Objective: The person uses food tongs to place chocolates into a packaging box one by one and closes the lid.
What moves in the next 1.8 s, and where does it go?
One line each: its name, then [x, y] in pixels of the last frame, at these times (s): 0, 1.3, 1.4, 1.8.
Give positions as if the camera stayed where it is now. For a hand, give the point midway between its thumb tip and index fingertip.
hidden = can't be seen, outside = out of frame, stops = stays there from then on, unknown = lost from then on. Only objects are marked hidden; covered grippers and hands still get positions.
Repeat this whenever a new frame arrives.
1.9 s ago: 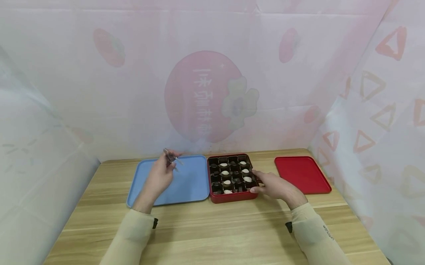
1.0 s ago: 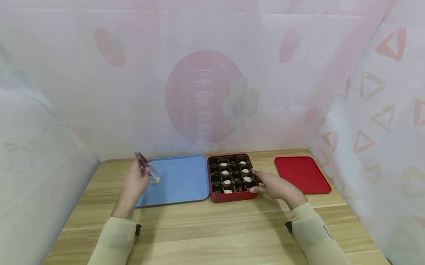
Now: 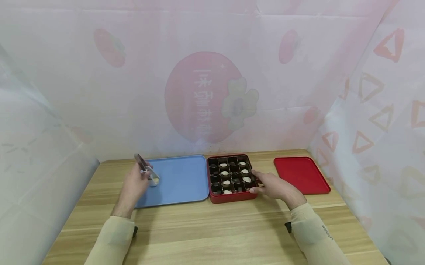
small metal food tongs: [147, 167] [156, 167] [156, 166] hidden
left hand: [144, 169] [153, 169] [154, 168] unknown

